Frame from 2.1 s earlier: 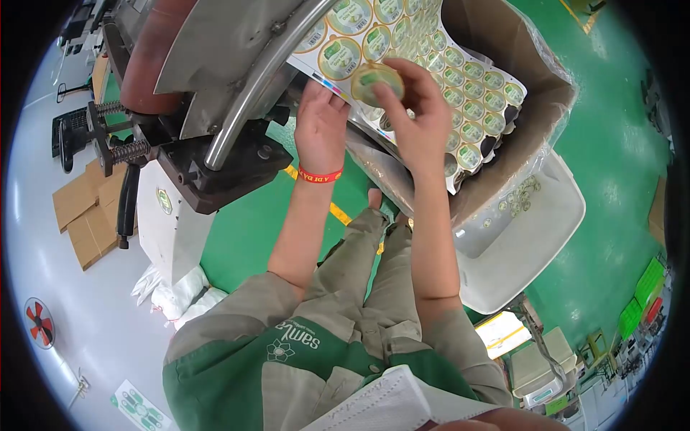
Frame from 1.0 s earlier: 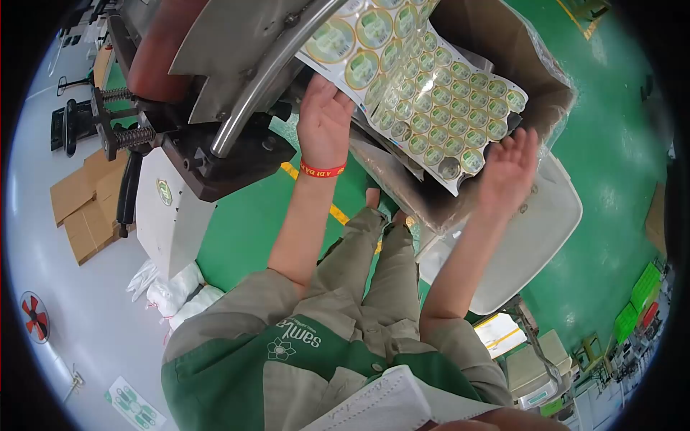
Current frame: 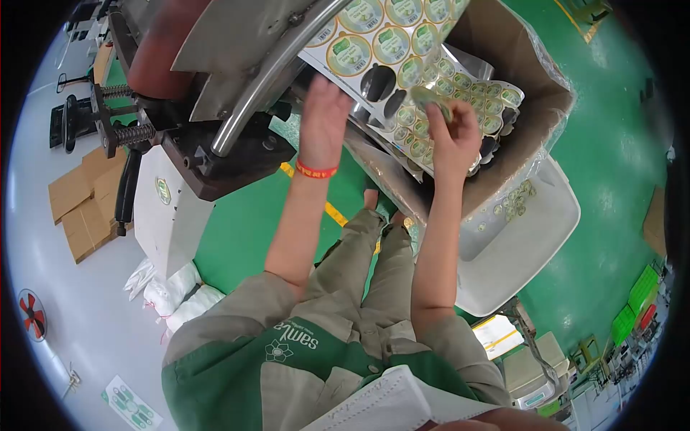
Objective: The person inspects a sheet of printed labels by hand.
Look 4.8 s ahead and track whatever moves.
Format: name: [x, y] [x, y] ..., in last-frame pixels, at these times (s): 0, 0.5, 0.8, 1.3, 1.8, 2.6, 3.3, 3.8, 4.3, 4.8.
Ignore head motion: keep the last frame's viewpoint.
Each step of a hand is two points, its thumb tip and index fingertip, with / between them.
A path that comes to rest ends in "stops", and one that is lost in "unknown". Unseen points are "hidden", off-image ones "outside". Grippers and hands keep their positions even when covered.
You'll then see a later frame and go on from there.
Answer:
printed label sheet: [415, 62] [419, 57] [410, 56] [419, 63] [411, 48] [418, 52] [423, 51] [418, 64] stops
round green-gold labels: [431, 103] [424, 96] [555, 210] hidden hidden hidden hidden hidden hidden hidden
round green-gold labels: hidden hidden hidden hidden hidden [425, 101] [386, 88] [516, 136] hidden hidden
left hand: [331, 82]/[340, 57] [340, 86]/[359, 75] [323, 79]/[338, 54] [324, 86]/[339, 58] [331, 83]/[346, 59] [357, 100]/[371, 77] [349, 83]/[352, 78] [339, 87]/[348, 65] [331, 84]/[343, 62] [325, 87]/[338, 66]
right hand: [422, 110]/[435, 102] [420, 101]/[434, 91] [553, 205]/[545, 188] [524, 147]/[526, 125] [399, 88]/[415, 66] [418, 104]/[428, 90] [386, 94]/[395, 65] [510, 142]/[518, 138] [540, 153]/[532, 123] [528, 149]/[527, 121]

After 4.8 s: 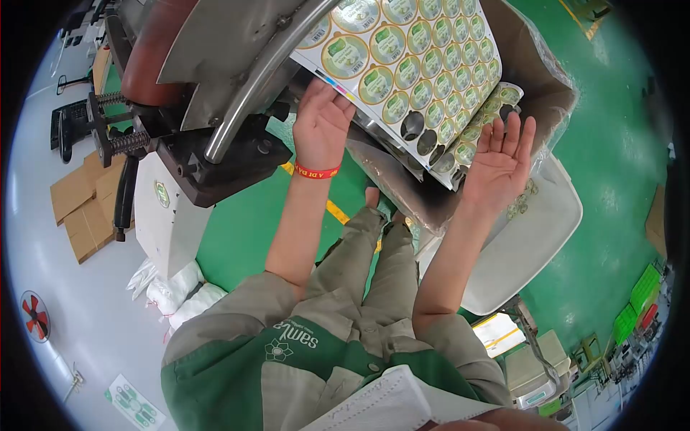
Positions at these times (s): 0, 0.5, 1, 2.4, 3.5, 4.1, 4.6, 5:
printed label sheet: [415, 67] [413, 67] [413, 58] [404, 65] [405, 62] [410, 64] [406, 53] [408, 49]
round green-gold labels: hidden hidden [416, 97] [534, 158] hidden hidden hidden hidden
left hand: [320, 88]/[333, 67] [322, 88]/[336, 67] [345, 94]/[355, 90] [351, 105]/[360, 74] [333, 92]/[341, 62] [334, 96]/[344, 68] [331, 89]/[344, 63] [353, 100]/[368, 84]
right hand: [530, 150]/[529, 122] [464, 108]/[473, 90] [408, 97]/[422, 93] [539, 164]/[539, 156] [543, 168]/[530, 146] [481, 118]/[485, 109] [402, 95]/[420, 72] [382, 98]/[400, 79]

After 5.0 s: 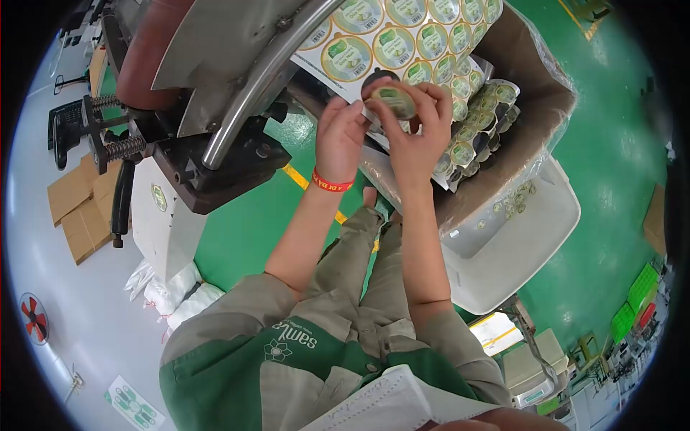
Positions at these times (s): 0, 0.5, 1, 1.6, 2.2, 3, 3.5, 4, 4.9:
printed label sheet: [410, 52] [416, 50] [410, 60] [414, 65] [414, 69] [417, 62] [422, 63] [420, 59] [398, 74]
round green-gold labels: [392, 101] [388, 104] [552, 217] hidden hidden hidden hidden hidden hidden
round green-gold labels: hidden hidden hidden hidden hidden [410, 101] [397, 109] [392, 98] [555, 185]
left hand: [353, 103]/[369, 87] [352, 102]/[366, 91] [328, 93]/[341, 64] [332, 95]/[343, 69] [330, 92]/[343, 67] [346, 100]/[361, 75] [362, 102]/[375, 78] [349, 104]/[359, 93] [319, 100]/[333, 62]
right hand: [382, 102]/[401, 83] [381, 107]/[395, 79] [552, 190]/[541, 174] [529, 153]/[529, 145] [483, 114]/[489, 104] [403, 102]/[416, 96] [400, 113]/[409, 100] [389, 107]/[398, 83] [560, 196]/[554, 181]

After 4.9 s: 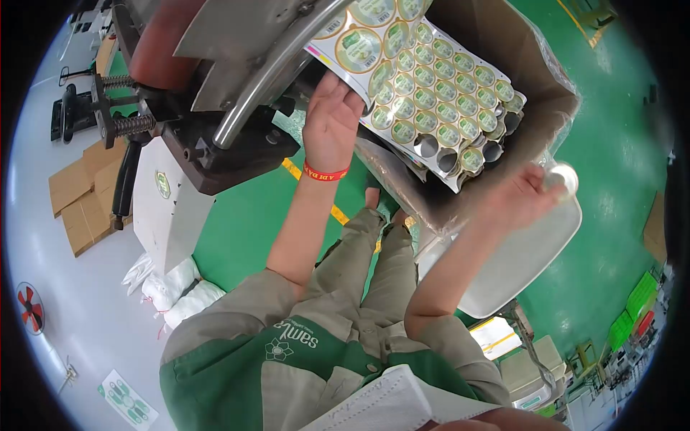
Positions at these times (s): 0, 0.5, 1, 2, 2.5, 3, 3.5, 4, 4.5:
printed label sheet: [410, 67] [414, 67] [408, 58] [419, 50] [417, 38] [420, 54] [428, 51] [425, 60] [436, 49]
round green-gold labels: hidden hidden hidden [404, 96] [405, 80] [458, 99] [406, 102] [566, 203] hidden
left hand: [334, 87]/[347, 53] [338, 86]/[354, 58] [334, 82]/[352, 58] [373, 101]/[389, 94] [346, 83]/[356, 52] [360, 94]/[367, 67] [380, 103]/[389, 73] [358, 97]/[371, 69] [358, 95]/[372, 71]
right hand: [565, 192]/[559, 177] [540, 162]/[537, 144] [428, 82]/[439, 66] [406, 98]/[419, 78] [399, 78]/[418, 54] [449, 96]/[464, 94] [408, 109]/[421, 89] [563, 189]/[549, 153] [393, 102]/[427, 61]

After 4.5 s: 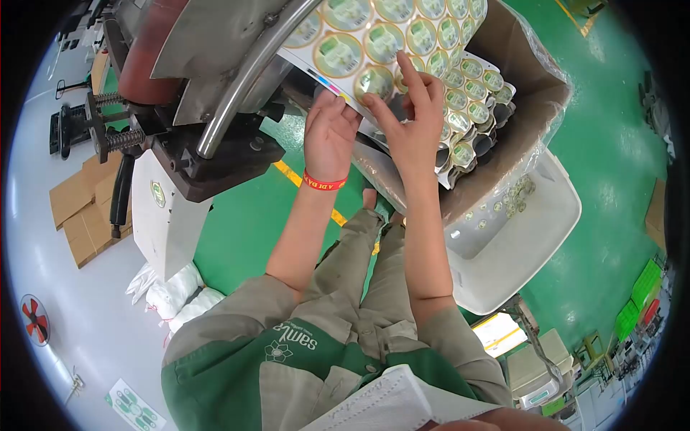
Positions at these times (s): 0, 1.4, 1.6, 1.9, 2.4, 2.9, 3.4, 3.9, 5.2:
printed label sheet: [410, 45] [410, 39] [408, 47] [411, 41] [406, 54] [405, 59] [415, 61] [426, 66] [411, 54]
round green-gold labels: hidden [368, 69] [382, 98] [390, 74] [448, 125] hidden hidden hidden hidden
left hand: [334, 97]/[348, 73] [302, 78]/[324, 53] [336, 96]/[356, 81] [318, 81]/[334, 55] [352, 107]/[362, 76] [331, 95]/[343, 65] [318, 88]/[334, 65] [348, 95]/[364, 79] [349, 86]/[360, 80]
right hand: [370, 102]/[401, 58] [361, 73]/[373, 55] [379, 100]/[389, 78] [385, 76]/[397, 63] [449, 125]/[459, 119] [528, 172]/[527, 162] [498, 125]/[508, 110] [511, 141]/[513, 139] [370, 100]/[381, 74]

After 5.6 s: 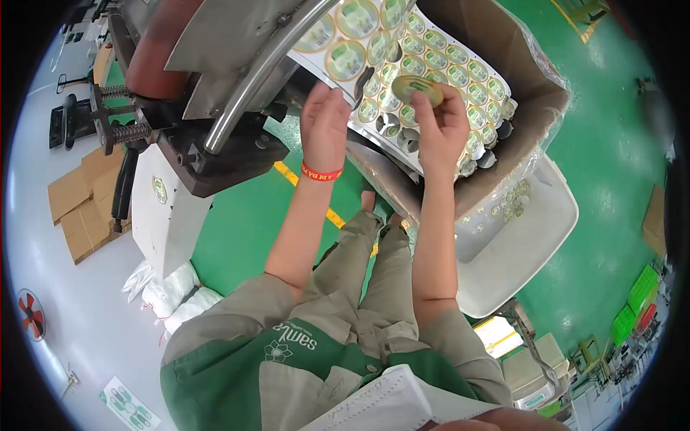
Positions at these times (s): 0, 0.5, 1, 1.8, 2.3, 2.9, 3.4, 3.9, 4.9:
round green-gold labels: [417, 91] [405, 87] [421, 107] [383, 96] [389, 90] [402, 96] [431, 105] [393, 105] [435, 97]
left hand: [335, 91]/[344, 72] [337, 89]/[344, 71] [345, 92]/[346, 87] [357, 101]/[368, 81] [347, 95]/[352, 81] [348, 99]/[358, 74] [362, 109]/[368, 77] [360, 105]/[371, 81] [344, 97]/[353, 69]
right hand: [417, 94]/[424, 88] [404, 91]/[415, 74] [419, 108]/[427, 100] [381, 99]/[393, 75] [390, 98]/[404, 73] [399, 99]/[410, 73] [420, 108]/[432, 101] [396, 113]/[403, 85] [436, 99]/[451, 90]

